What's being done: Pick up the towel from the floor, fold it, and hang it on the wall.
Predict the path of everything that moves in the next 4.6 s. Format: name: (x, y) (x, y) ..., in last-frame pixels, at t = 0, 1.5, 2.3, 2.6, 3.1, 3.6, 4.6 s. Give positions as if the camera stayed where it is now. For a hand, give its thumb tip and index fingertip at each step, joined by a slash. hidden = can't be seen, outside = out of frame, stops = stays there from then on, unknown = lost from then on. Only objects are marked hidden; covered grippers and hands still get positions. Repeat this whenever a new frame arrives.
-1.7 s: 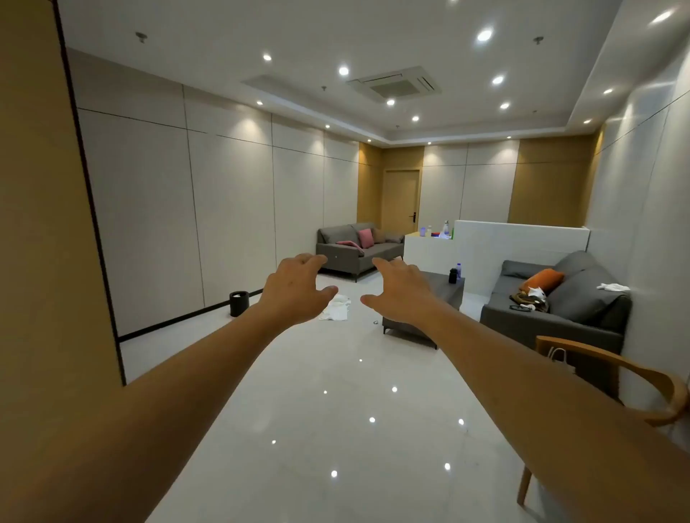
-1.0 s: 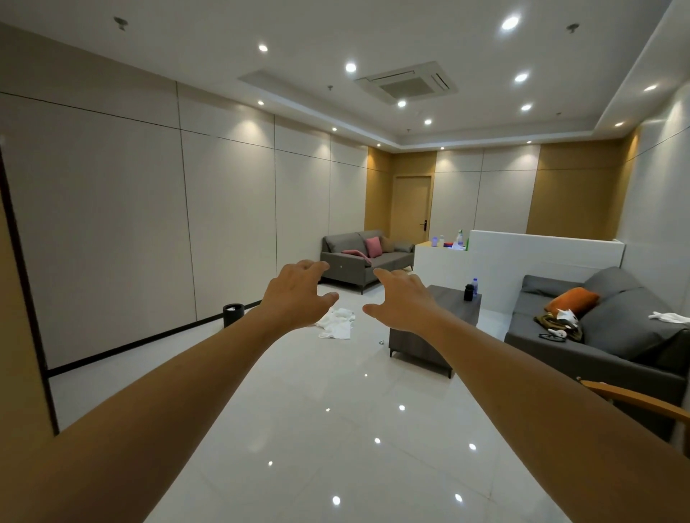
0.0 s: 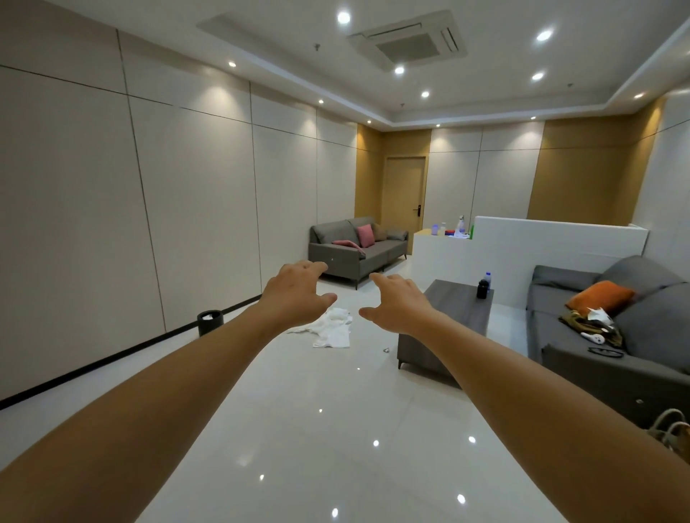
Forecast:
left hand: (335, 293)/(324, 261) (314, 235)/(310, 225) (303, 222)/(300, 215) (309, 219)/(306, 212) (317, 208)/(314, 202) (306, 208)/(305, 204) (309, 243)/(309, 242)
right hand: (358, 309)/(372, 272) (325, 244)/(331, 232) (311, 228)/(317, 220) (315, 224)/(320, 216) (321, 214)/(324, 210) (310, 215)/(314, 210) (317, 246)/(323, 246)

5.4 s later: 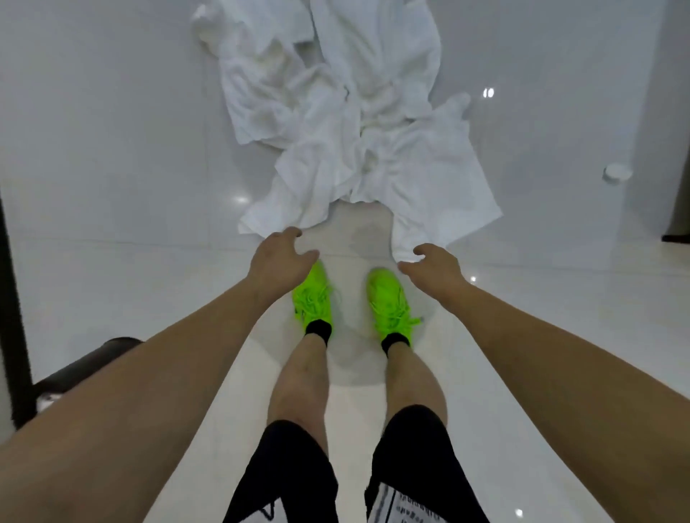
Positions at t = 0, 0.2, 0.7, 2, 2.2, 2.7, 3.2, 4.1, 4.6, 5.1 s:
white towel: (433, 181) (433, 181) (433, 181) outside hidden hidden hidden hidden hidden hidden
left hand: (317, 250)/(298, 231) (338, 253)/(324, 240) (356, 240)/(347, 231) unknown
right hand: (399, 263)/(418, 249) (399, 271)/(409, 266) (407, 245)/(415, 247) unknown

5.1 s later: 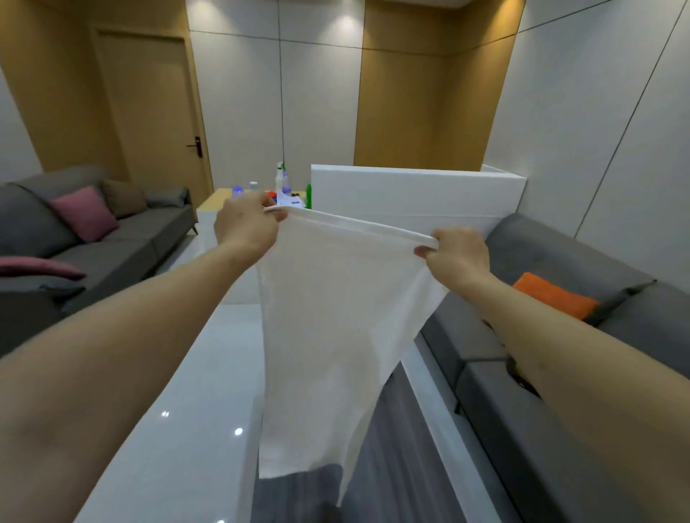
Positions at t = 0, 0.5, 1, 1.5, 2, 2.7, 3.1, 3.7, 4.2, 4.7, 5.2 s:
white towel: (334, 334) (371, 322) (407, 518) outside outside outside outside outside (349, 467) (365, 455) (266, 501)
left hand: (282, 206)/(276, 212) (289, 236)/(281, 244) outside outside (308, 509)/(307, 505) outside outside outside (255, 457)/(252, 457) (289, 402)/(241, 346) (189, 491)/(177, 436)
right hand: (418, 245)/(431, 254) (448, 258)/(450, 268) outside outside (444, 481)/(444, 478) outside outside outside (457, 419)/(458, 415) (371, 299)/(367, 307) (128, 403)/(119, 415)

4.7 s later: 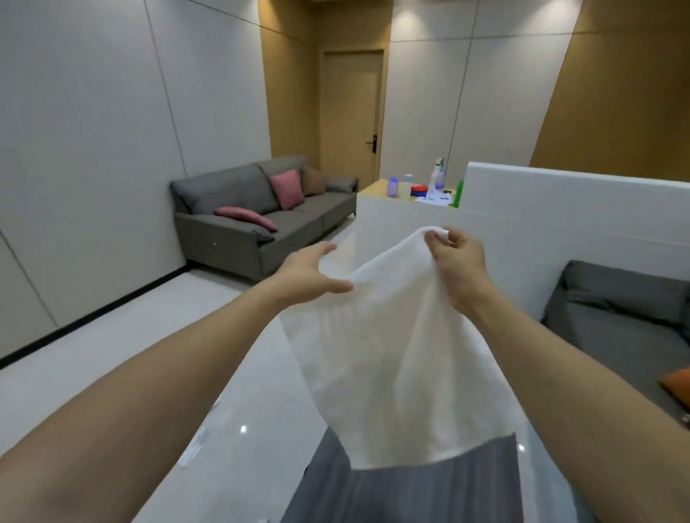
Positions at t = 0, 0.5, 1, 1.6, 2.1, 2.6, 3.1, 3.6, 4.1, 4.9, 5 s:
white towel: (399, 361) (320, 341) outside outside hidden hidden hidden hidden hidden hidden hidden
left hand: (348, 285)/(333, 248) (280, 290)/(284, 272) outside unknown
right hand: (426, 234)/(420, 239) (266, 235)/(262, 242) outside outside unknown

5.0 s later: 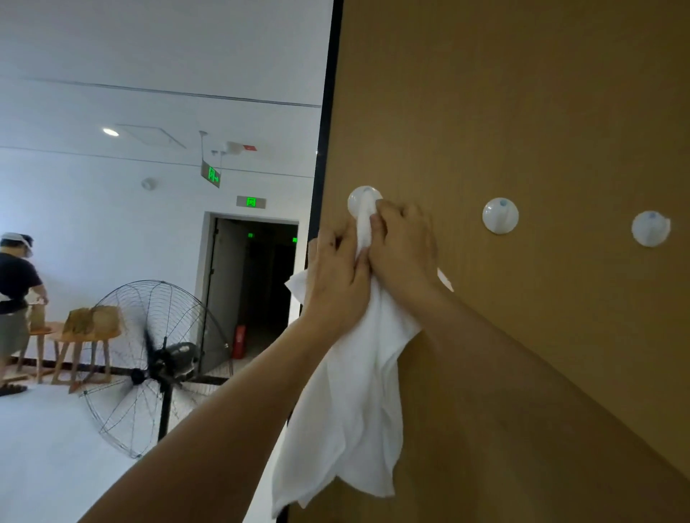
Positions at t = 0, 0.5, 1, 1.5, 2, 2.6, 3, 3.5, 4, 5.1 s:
white towel: (354, 377) (358, 372) (338, 365) (299, 352) hidden hidden hidden hidden hidden hidden
left hand: (362, 247)/(360, 228) (358, 304)/(342, 272) (348, 318)/(328, 276) outside/(461, 493) unknown
right hand: (376, 217)/(374, 217) (375, 303)/(374, 292) (367, 328)/(389, 301) outside unknown

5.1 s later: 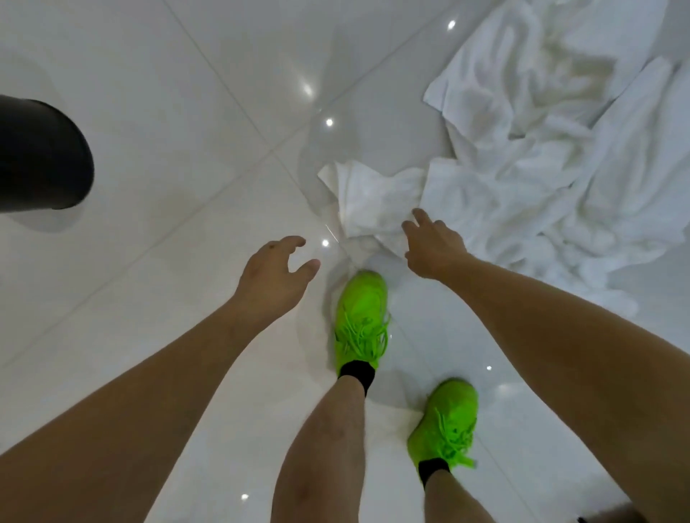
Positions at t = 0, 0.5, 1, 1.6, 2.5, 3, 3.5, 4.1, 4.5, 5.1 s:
white towel: (480, 199) (496, 208) outside hidden hidden hidden hidden hidden hidden hidden
left hand: (315, 259)/(305, 239) (354, 287)/(340, 265) unknown
right hand: (413, 251)/(409, 228) (456, 256)/(447, 255) unknown

